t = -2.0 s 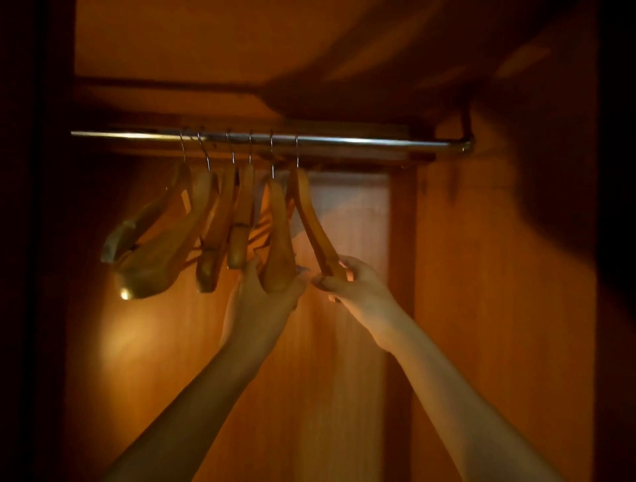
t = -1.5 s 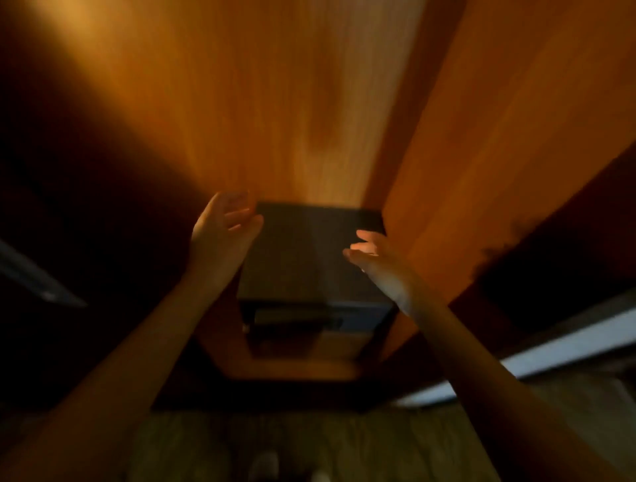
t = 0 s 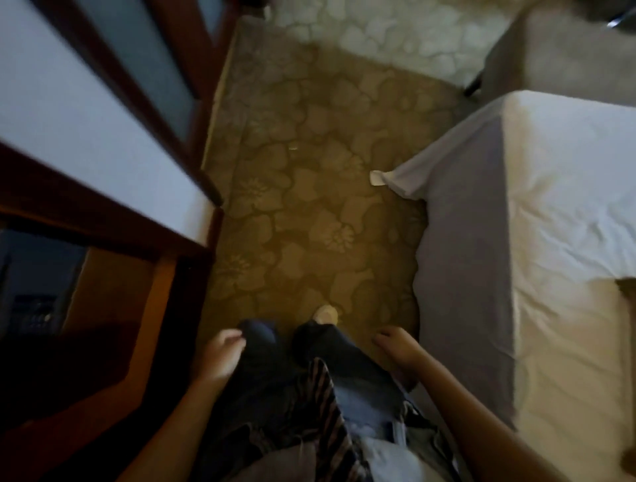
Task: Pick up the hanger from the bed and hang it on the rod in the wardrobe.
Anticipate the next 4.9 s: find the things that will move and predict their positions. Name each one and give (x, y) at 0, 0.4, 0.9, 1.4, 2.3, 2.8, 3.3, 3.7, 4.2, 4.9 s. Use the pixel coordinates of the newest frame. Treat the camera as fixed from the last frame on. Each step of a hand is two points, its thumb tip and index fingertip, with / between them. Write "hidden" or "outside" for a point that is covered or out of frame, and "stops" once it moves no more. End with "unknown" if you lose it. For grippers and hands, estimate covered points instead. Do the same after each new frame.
wide-shouldered wooden suit hanger: (628, 348) (628, 348) (628, 348) (628, 348) outside outside outside outside outside outside
left hand: (242, 343)/(241, 338) (338, 265)/(338, 263) (442, 204)/(437, 206) (535, 253)/(526, 253) outside outside outside outside outside outside
right hand: (371, 337)/(367, 350) (483, 296)/(475, 292) (460, 340)/(447, 343) (547, 395)/(530, 394) outside outside outside outside outside outside

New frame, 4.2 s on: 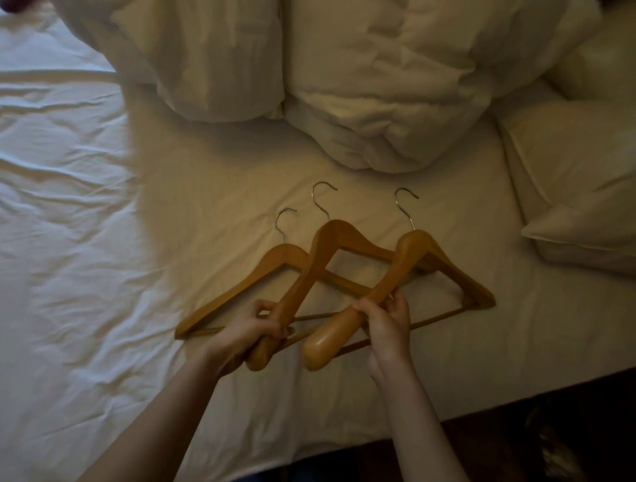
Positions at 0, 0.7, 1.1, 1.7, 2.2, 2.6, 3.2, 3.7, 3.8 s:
wide-shouldered wooden suit hanger: (402, 270) (401, 327) (419, 364) outside outside outside hidden hidden hidden
wooden hanger with trouser bar: (326, 264) (324, 300) (306, 291) (576, 450) outside outside hidden hidden hidden
left hand: (292, 337)/(285, 313) (311, 430)/(295, 370) (302, 437)/(275, 362) outside outside outside unknown
right hand: (353, 302)/(381, 278) (387, 364)/(382, 339) (403, 409)/(407, 381) outside outside outside unknown

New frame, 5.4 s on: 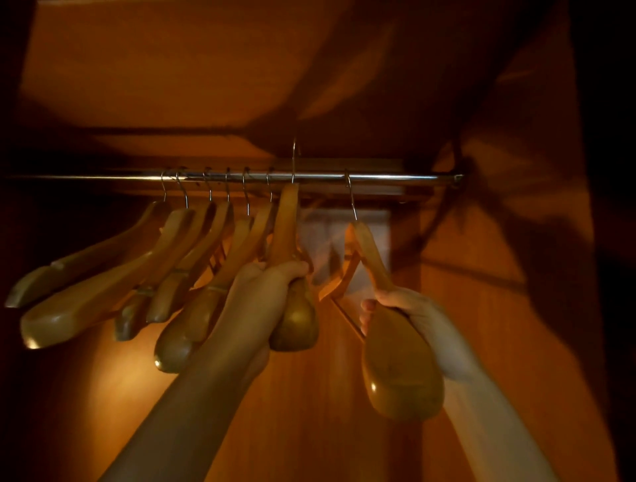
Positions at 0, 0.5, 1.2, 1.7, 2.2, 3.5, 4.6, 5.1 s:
wide-shouldered wooden suit hanger: (379, 293) (376, 291) (344, 277) (342, 275) hidden hidden hidden hidden
wooden hanger with trouser bar: (285, 248) (279, 271) (284, 273) (289, 285) hidden hidden hidden hidden
left hand: (312, 260)/(322, 267) (300, 284)/(290, 308) (316, 280)/(306, 282) (287, 414)/(273, 372) outside unknown
right hand: (373, 299)/(358, 298) (360, 293)/(354, 301) (333, 269)/(324, 275) (389, 407)/(379, 380) outside unknown

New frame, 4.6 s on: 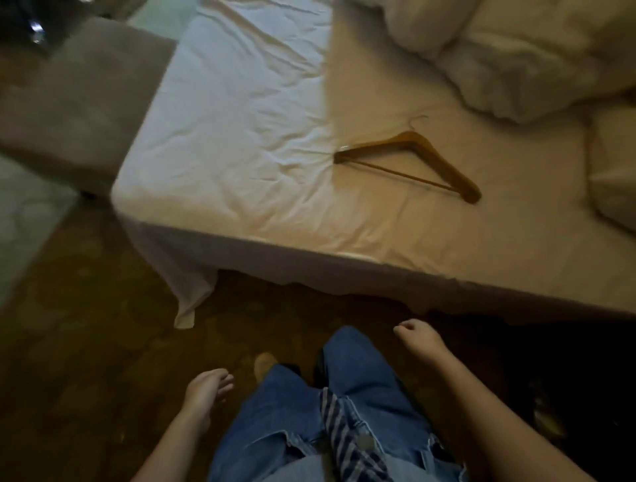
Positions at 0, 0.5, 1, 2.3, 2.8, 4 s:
wooden hanger with trouser bar: (409, 157) (409, 157) (409, 157) (414, 153) (431, 138) (511, 225)
left hand: (224, 372)/(228, 372) (282, 201)/(281, 209) (298, 210)/(292, 216) (337, 128)/(334, 132) (405, 111)/(389, 119) (517, 212)/(515, 210)
right hand: (395, 326)/(397, 326) (419, 286)/(420, 291) (418, 174)/(414, 180) (373, 127)/(380, 144) (402, 117)/(403, 129) (525, 191)/(511, 195)

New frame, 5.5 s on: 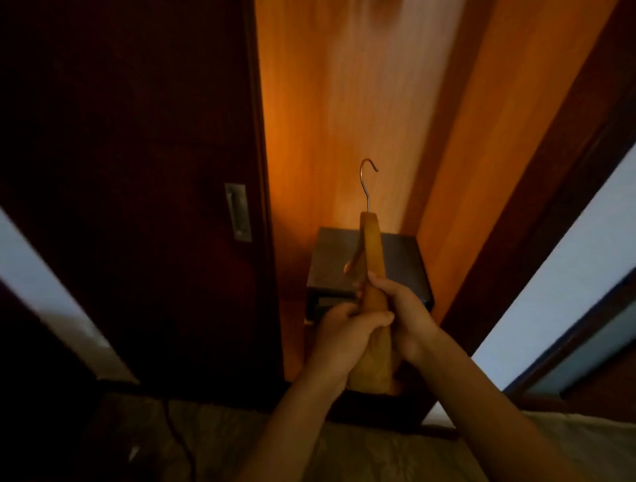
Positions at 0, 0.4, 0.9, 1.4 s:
wooden hanger with trouser bar: (373, 278) (431, 178) (502, 72) outside
left hand: (391, 312)/(389, 319) (453, 205)/(447, 213) (531, 89)/(524, 94) outside
right hand: (364, 274)/(354, 287) (427, 171)/(413, 183) (503, 65)/(483, 75) outside

